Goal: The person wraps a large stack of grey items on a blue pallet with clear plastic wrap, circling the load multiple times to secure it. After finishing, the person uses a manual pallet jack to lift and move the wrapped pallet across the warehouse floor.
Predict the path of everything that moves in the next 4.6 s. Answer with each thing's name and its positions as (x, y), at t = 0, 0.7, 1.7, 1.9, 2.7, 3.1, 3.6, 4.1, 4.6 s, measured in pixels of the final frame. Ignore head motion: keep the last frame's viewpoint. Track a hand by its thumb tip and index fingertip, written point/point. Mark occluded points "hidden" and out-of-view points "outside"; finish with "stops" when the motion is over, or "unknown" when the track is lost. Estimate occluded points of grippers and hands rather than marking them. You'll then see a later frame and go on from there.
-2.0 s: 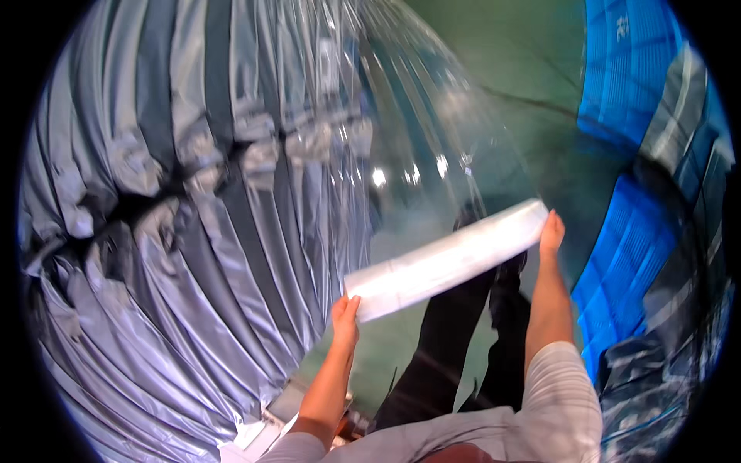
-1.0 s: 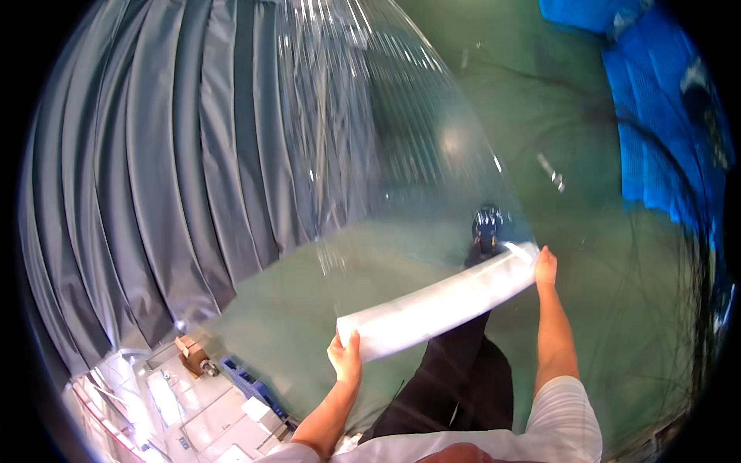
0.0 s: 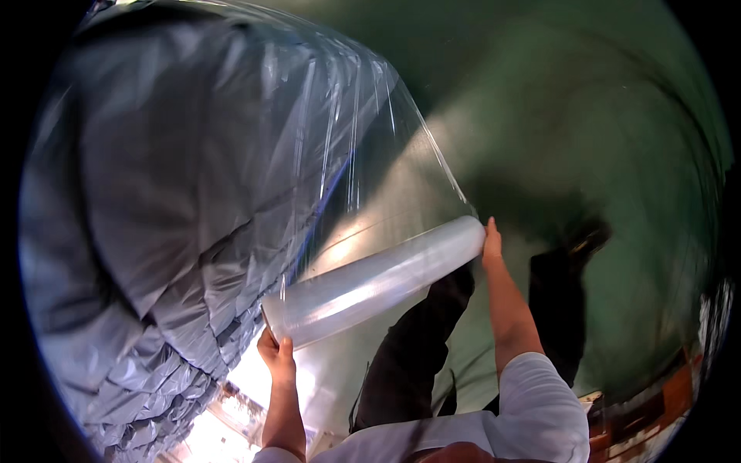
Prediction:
roll of clear plastic wrap: (375, 284) (364, 381) (290, 397) (277, 385) (207, 321) (191, 331) (146, 295) (128, 260) (113, 223)
left hand: (289, 338)/(289, 329) (283, 345)/(299, 345) (253, 387)/(254, 384) (243, 382)/(243, 379) (186, 334)/(186, 331) (168, 319)/(170, 317) (129, 287)/(132, 284) (111, 259)/(112, 257) (95, 231)/(96, 226)
right hand: (490, 220)/(479, 231) (459, 404)/(448, 401) (351, 413)/(349, 412) (334, 395)/(331, 392) (247, 322)/(243, 319) (221, 357)/(220, 349) (168, 316)/(164, 313) (154, 277)/(153, 271) (138, 229)/(137, 223)

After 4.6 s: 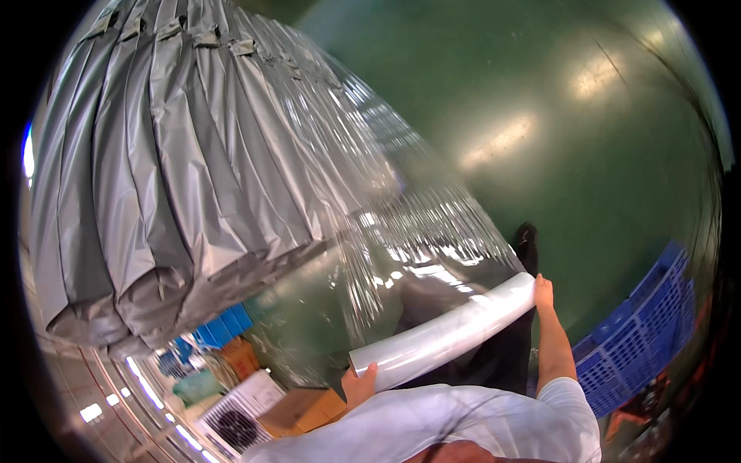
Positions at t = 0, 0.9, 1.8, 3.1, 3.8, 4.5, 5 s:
roll of clear plastic wrap: (446, 335) (317, 348) (256, 362) (211, 332) (194, 287) (167, 244) (155, 214)
left hand: (372, 366)/(367, 360) (254, 317)/(261, 320) (223, 344)/(223, 343) (187, 327)/(187, 324) (170, 294)/(172, 291) (151, 232)/(154, 231) (143, 201)/(145, 198)
right hand: (539, 276)/(535, 286) (398, 380)/(391, 373) (306, 392)/(305, 387) (249, 349)/(249, 346) (228, 296)/(228, 289) (184, 267)/(187, 261) (165, 237)/(168, 232)

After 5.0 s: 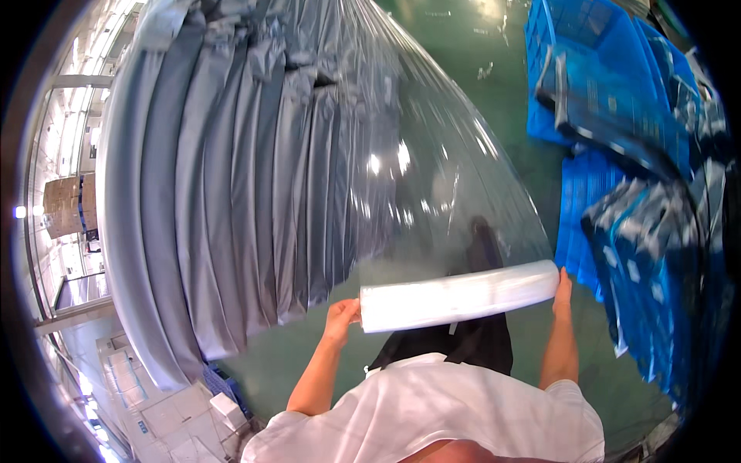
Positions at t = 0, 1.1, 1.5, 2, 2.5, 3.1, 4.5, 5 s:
roll of clear plastic wrap: (460, 299) (339, 403) (278, 350) (254, 358) (201, 310) (168, 262) (158, 142) (164, 92)
left hand: (355, 303)/(362, 308) (303, 418)/(299, 414) (238, 356)/(236, 351) (213, 314)/(220, 320) (180, 278)/(183, 278) (146, 250)/(148, 248) (157, 128)/(159, 128) (152, 82)/(154, 83)
right hand: (564, 267)/(553, 271) (406, 378)/(402, 380) (348, 354)/(342, 351) (299, 399)/(297, 392) (230, 353)/(229, 347) (196, 295)/(199, 292) (155, 165)/(158, 160) (166, 117)/(169, 113)

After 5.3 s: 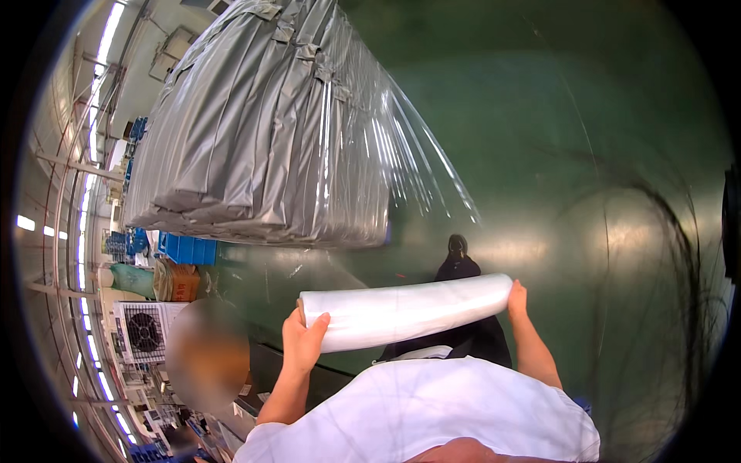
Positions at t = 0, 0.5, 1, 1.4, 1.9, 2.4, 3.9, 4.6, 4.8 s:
roll of clear plastic wrap: (408, 313) (319, 364) (259, 286) (253, 306) (213, 295) (184, 279) (168, 203) (173, 163) (172, 149)
left hand: (324, 314)/(323, 308) (253, 369)/(252, 362) (209, 273)/(212, 265) (215, 248)/(222, 257) (192, 249)/(197, 252) (155, 258)/(159, 255) (145, 197)/(146, 196) (170, 146)/(172, 148) (170, 133)/(171, 135)
right hand: (515, 279)/(507, 288) (421, 338)/(415, 345) (345, 318)/(338, 316) (313, 376)/(306, 364) (245, 362)/(243, 353) (213, 337)/(216, 332) (191, 238)/(195, 234) (168, 192)/(173, 188) (165, 177)/(169, 173)

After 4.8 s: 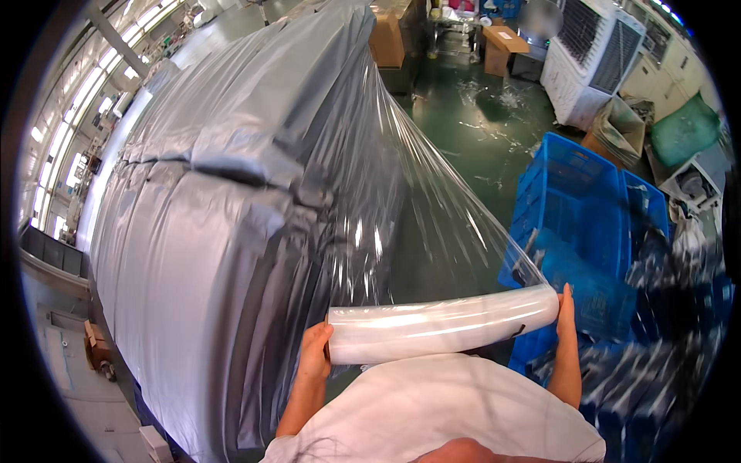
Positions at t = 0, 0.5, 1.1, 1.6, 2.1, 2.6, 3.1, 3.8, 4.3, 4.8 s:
roll of clear plastic wrap: (443, 328) (418, 446) outside outside (225, 439) (191, 424) (143, 376) (116, 309) (111, 266) (118, 218)
left hand: (329, 325)/(343, 325) outside/(328, 462) outside outside (177, 443)/(177, 438) (153, 374)/(161, 379) (121, 327)/(127, 332) (94, 286)/(97, 286) (89, 251)/(90, 249) (93, 210)/(94, 207)
right hand: (566, 284)/(549, 298) (541, 407)/(530, 403) outside/(437, 462) outside (305, 456)/(297, 451) outside (170, 437)/(168, 430) (134, 359)/(138, 356) (134, 310)/(136, 306) (140, 255)/(142, 251)

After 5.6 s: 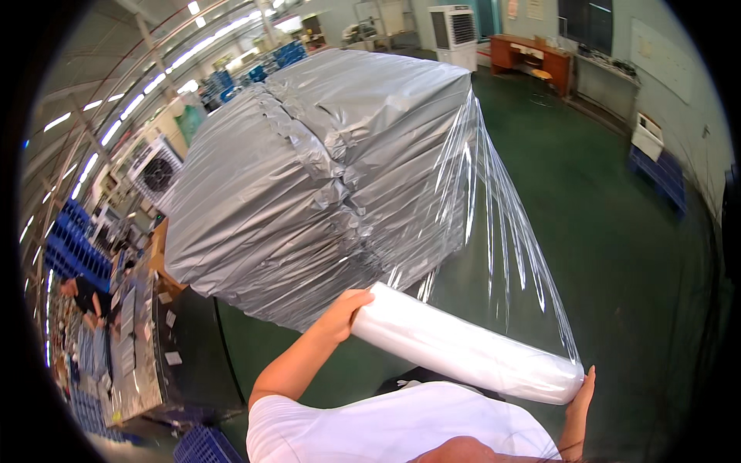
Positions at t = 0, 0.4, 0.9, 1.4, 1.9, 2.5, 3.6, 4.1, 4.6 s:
roll of clear plastic wrap: (465, 348) (302, 397) (203, 394) (156, 354) (164, 288) (200, 252) (173, 177) (202, 146) (226, 121)
left hand: (369, 296)/(382, 298) (205, 351)/(222, 336) (137, 360)/(141, 353) (107, 329)/(110, 323) (108, 270)/(109, 260) (166, 207)/(171, 204) (171, 145)/(173, 149) (185, 123)/(188, 121) (207, 103)/(209, 100)
right hand: (591, 369)/(572, 370) outside/(435, 457) outside (227, 423)/(228, 416) (212, 337)/(214, 335) (205, 329)/(218, 319) (153, 220)/(159, 219) (196, 193)/(198, 191) (225, 161)/(227, 161)

